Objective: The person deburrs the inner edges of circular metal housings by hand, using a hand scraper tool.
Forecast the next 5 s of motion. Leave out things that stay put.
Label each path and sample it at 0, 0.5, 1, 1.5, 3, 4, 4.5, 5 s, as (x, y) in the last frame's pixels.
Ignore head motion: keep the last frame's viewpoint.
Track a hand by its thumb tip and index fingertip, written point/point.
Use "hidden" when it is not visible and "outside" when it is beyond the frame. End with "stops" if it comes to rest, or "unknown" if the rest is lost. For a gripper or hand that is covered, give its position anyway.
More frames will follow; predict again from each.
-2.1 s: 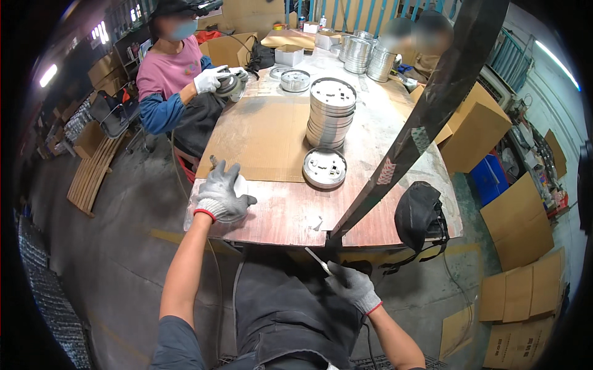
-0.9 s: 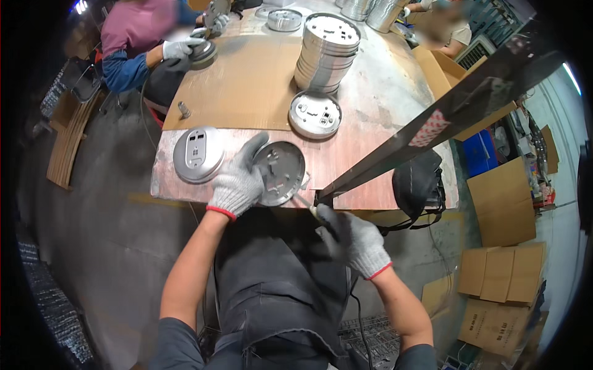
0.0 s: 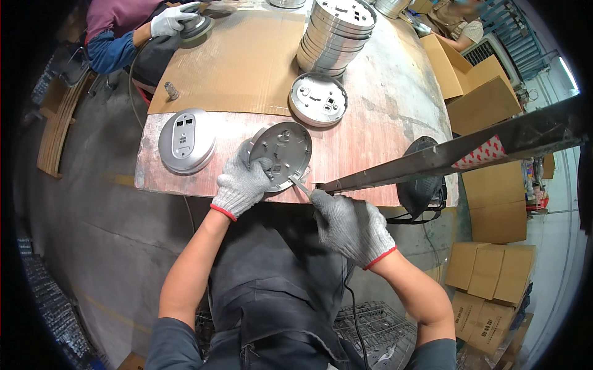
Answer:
hand scraper tool: (308, 191) (307, 186) (303, 190) (310, 201) (312, 188) (304, 191) (303, 202) (300, 201)
left hand: (258, 161)/(261, 144) (258, 158)/(256, 147) (263, 159)/(265, 153) (259, 156)/(257, 143) (254, 159)/(250, 147) (264, 146)/(263, 139) (255, 150)/(256, 140) (262, 155)/(265, 144)
right hand: (322, 213)/(322, 204) (325, 217)/(323, 193) (322, 210)/(316, 196) (320, 223)/(322, 200) (328, 212)/(327, 190) (321, 214)/(317, 204) (313, 221)/(317, 206) (311, 218)/(311, 205)

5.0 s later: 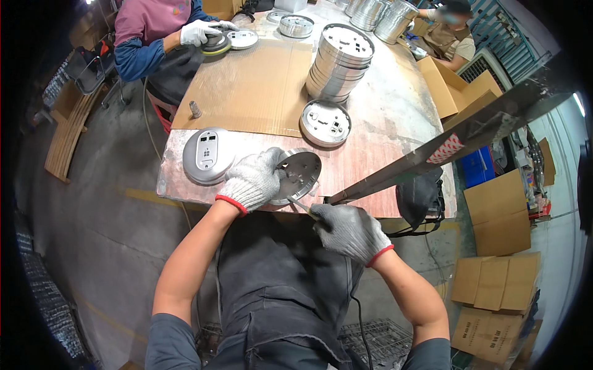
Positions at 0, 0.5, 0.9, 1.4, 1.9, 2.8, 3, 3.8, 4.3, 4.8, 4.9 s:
hand scraper tool: (309, 212) (307, 211) (314, 210) (322, 210) (315, 210) (310, 206) (312, 210) (310, 205) (309, 214) (314, 209) (316, 209)
round metal housing: (294, 177) (273, 185) (292, 170) (303, 177) (296, 174) (299, 176) (297, 170) (299, 176) (291, 178) stops
left hand: (275, 171)/(277, 162) (267, 179)/(264, 164) (281, 176)/(276, 154) (272, 186)/(276, 159) (276, 180)/(270, 163) (273, 184)/(270, 164) (279, 177)/(272, 160) (277, 185)/(273, 163) (271, 177)/(265, 161) (279, 179)/(278, 162) (276, 179)/(275, 166)
right hand: (319, 226)/(318, 216) (315, 231)/(318, 215) (323, 229)/(325, 213) (330, 228)/(330, 210) (326, 232)/(325, 216) (324, 225)/(321, 215) (319, 229)/(321, 215) (329, 223)/(322, 211) (318, 234)/(320, 215) (323, 231)/(323, 210) (325, 229)/(326, 211)

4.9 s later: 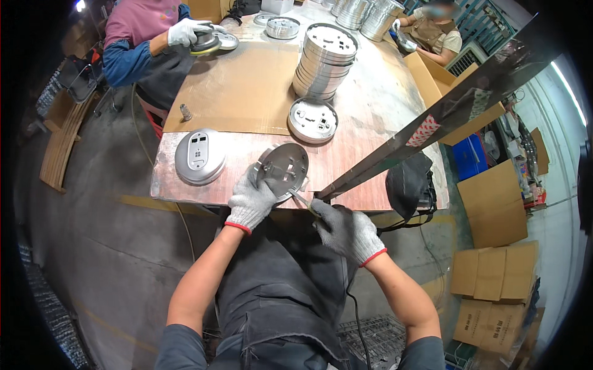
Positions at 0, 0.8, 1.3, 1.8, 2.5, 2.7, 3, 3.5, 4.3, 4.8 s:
hand scraper tool: (308, 204) (303, 206) (312, 204) (299, 202) (327, 210) (340, 230) (338, 239) (338, 240) (329, 236) (337, 236)
round metal housing: (283, 173) (280, 172) (282, 174) (285, 175) (280, 173) (293, 140) (309, 115) (313, 117) stops
round metal housing: (200, 155) (200, 155) (200, 155) (200, 155) (200, 155) (200, 155) (200, 155) (200, 155) (199, 153) (167, 139)
left hand: (267, 177)/(266, 164) (264, 177)/(258, 172) (264, 181)/(266, 172) (266, 184)/(269, 174) (264, 172)/(261, 166) (285, 134)/(273, 117) (294, 99)/(285, 99) (301, 115)/(290, 105) (227, 167)/(206, 128) (157, 143)/(152, 130)
right hand: (317, 224)/(317, 206) (314, 229)/(310, 210) (321, 222)/(321, 203) (324, 220)/(316, 206) (328, 232)/(332, 213) (341, 246)/(347, 230) (340, 257)/(346, 241) (339, 258)/(346, 242) (332, 254)/(337, 239) (335, 255)/(339, 239)

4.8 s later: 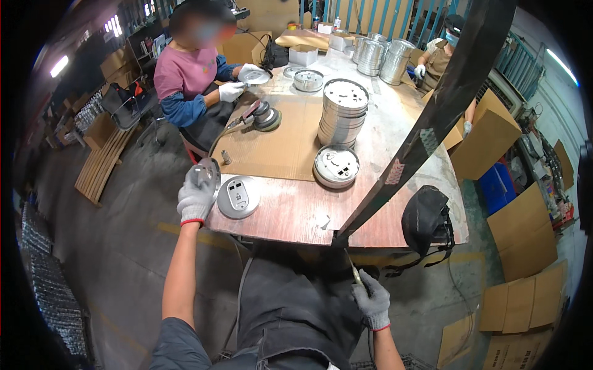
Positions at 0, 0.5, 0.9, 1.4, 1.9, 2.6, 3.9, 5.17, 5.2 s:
hand scraper tool: (355, 271) (333, 252) (329, 248) (322, 244) (325, 240) (318, 241) (332, 237) stops
round metal housing: (206, 178) (281, 219) (305, 217) (309, 218) (306, 216) (306, 216) (315, 214) stops
left hand: (196, 180)/(192, 168) (265, 208)/(264, 192) (294, 218)/(293, 202) (292, 224)/(295, 212) (288, 222)/(290, 216) (292, 222)/(292, 214) (298, 219)/(300, 212) stops
right hand: (352, 288)/(358, 274) (341, 273)/(344, 254) (336, 262)/(338, 249) (338, 261)/(337, 252) (332, 257)/(333, 240) (334, 256)/(334, 249) (347, 256)/(342, 238) stops

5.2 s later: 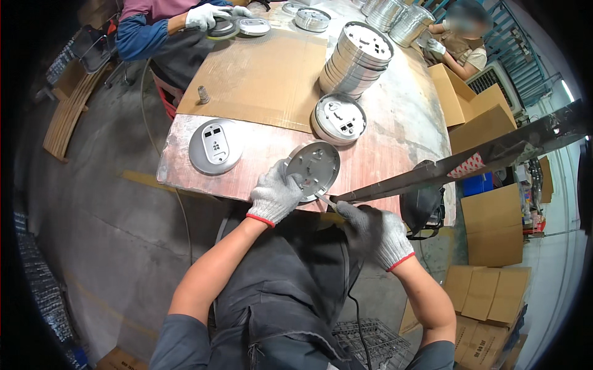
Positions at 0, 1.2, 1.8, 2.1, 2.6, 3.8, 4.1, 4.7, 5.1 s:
hand scraper tool: (332, 203) (329, 209) (327, 203) (326, 204) (328, 203) (326, 203) (329, 204) (327, 206) (319, 201)
left hand: (295, 175)/(291, 170) (294, 171)/(291, 149) (286, 175)/(290, 163) (286, 170)/(282, 165) (288, 174)/(285, 166) (289, 175)/(283, 171) (291, 175)/(287, 170) (289, 172)/(282, 169) (287, 173)/(277, 167)
right hand: (347, 225)/(341, 204) (337, 232)/(338, 215) (345, 228)/(334, 204) (342, 229)/(334, 206) (343, 228)/(339, 201) (338, 231)/(337, 207) (344, 231)/(341, 208) (342, 232)/(337, 211) (330, 229)/(330, 206)

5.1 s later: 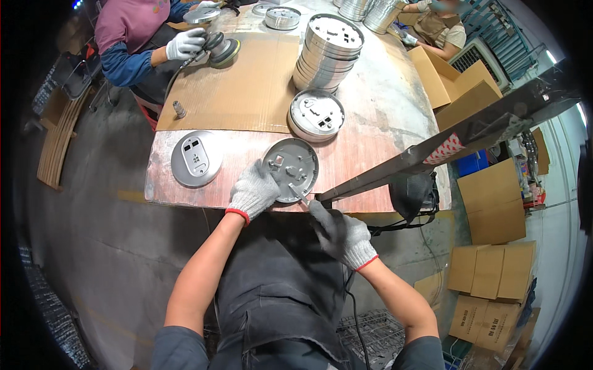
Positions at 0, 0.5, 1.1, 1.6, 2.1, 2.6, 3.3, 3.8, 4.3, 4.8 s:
hand scraper tool: (305, 201) (312, 203) (311, 209) (314, 210) (317, 201) (316, 201) (316, 198) (309, 197) (325, 218) (329, 245)
round metal housing: (290, 170) (295, 173) (292, 169) (289, 174) (295, 169) (296, 168) (296, 166) (299, 167) (285, 151) (315, 108)
left hand: (271, 176)/(261, 171) (273, 179)/(272, 172) (271, 173)/(265, 169) (279, 181)/(277, 166) (274, 177)/(270, 175) (278, 174)/(269, 174) (275, 172)/(269, 172) (278, 171)/(271, 172) (269, 155)/(263, 149) (302, 94)/(290, 94)
right hand: (319, 227)/(317, 205) (332, 220)/(323, 202) (321, 232)/(320, 212) (321, 231)/(324, 213) (333, 224)/(327, 203) (334, 227)/(332, 210) (335, 223)/(327, 201) (330, 221)/(317, 198) (328, 242)/(334, 223) (334, 265)/(336, 246)

